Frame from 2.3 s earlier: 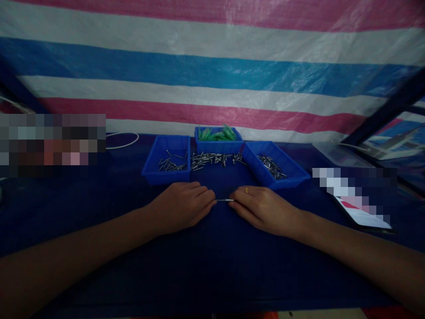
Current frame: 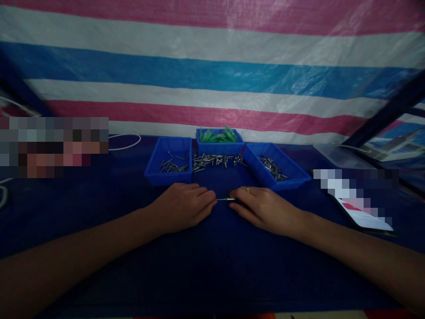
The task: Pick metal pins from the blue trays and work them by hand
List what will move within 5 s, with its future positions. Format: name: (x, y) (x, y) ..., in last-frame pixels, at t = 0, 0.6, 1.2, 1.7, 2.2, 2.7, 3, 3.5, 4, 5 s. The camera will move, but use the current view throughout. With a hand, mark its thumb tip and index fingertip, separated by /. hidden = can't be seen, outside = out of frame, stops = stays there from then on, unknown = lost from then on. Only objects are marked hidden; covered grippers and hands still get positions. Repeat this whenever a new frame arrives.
left hand: (215, 203)/(207, 205) (215, 202)/(208, 204) (213, 202)/(211, 202) (215, 204)/(216, 201) (216, 207)/(212, 206) (216, 207)/(213, 207) (214, 204)/(210, 204) (214, 204)/(216, 204) (213, 201)/(213, 199) (212, 201)/(217, 195)
right hand: (232, 206)/(231, 203) (232, 204)/(232, 205) (233, 206)/(230, 205) (234, 205)/(239, 209) (233, 206)/(239, 209) (237, 209)/(231, 207) (239, 204)/(231, 202) (235, 206)/(231, 205) (235, 210)/(230, 205) (252, 176)/(266, 140)

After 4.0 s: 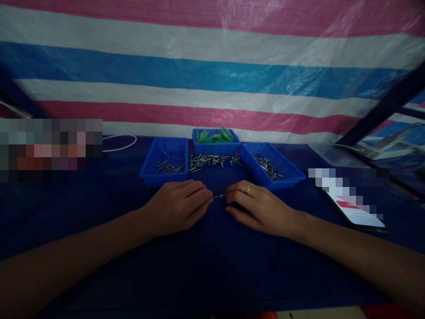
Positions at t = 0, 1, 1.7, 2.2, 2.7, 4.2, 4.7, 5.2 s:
left hand: (209, 201)/(209, 200) (208, 201)/(213, 195) (209, 203)/(206, 203) (210, 203)/(206, 203) (210, 203)/(207, 203) (211, 209)/(211, 204) stops
right hand: (231, 210)/(226, 206) (247, 176)/(261, 140) (219, 203)/(216, 179) (217, 199)/(215, 175) (217, 199)/(216, 174) (230, 221)/(217, 215) stops

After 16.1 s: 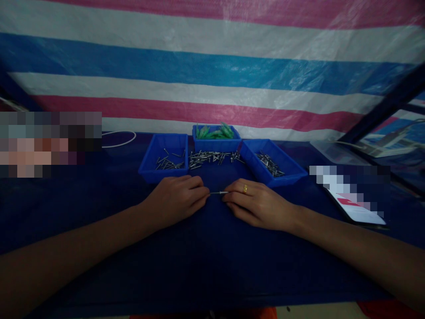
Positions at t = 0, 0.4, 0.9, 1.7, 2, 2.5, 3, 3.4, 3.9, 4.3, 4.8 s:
thin silver metal pin: (219, 192) (218, 194) (215, 195) (214, 196) (214, 193) (213, 192) (216, 195) (217, 196) (220, 193) (220, 190) (221, 181)
right hand: (231, 205)/(222, 203) (230, 208)/(222, 206) (234, 212)/(215, 203) (235, 213)/(214, 202) (234, 211)/(214, 199) (233, 212)/(214, 198) (232, 209)/(216, 201) (231, 210)/(220, 206) (230, 208)/(220, 201) (230, 208)/(218, 200) (231, 203)/(217, 191)

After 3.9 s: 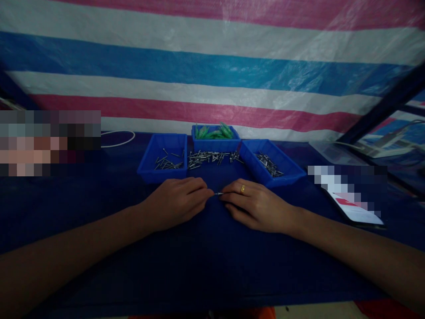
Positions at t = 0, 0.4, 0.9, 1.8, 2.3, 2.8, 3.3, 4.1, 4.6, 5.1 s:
thin silver metal pin: (218, 193) (219, 191) (220, 181) (221, 177) hidden hidden hidden hidden hidden hidden
left hand: (206, 198)/(210, 196) (205, 195)/(211, 192) (204, 199)/(211, 194) (205, 199)/(214, 194) (204, 197)/(212, 194) (205, 198)/(211, 193) (199, 200)/(204, 204) (197, 216)/(195, 199) (206, 221)/(198, 204) (201, 223)/(200, 204)
right hand: (228, 208)/(218, 201) (229, 208)/(217, 200) (229, 203)/(216, 191) (230, 196)/(218, 186) (240, 177)/(250, 139) (224, 200)/(219, 178) (221, 196)/(218, 174) (220, 194)/(220, 171) (220, 193)/(220, 171) (219, 192)/(221, 167)

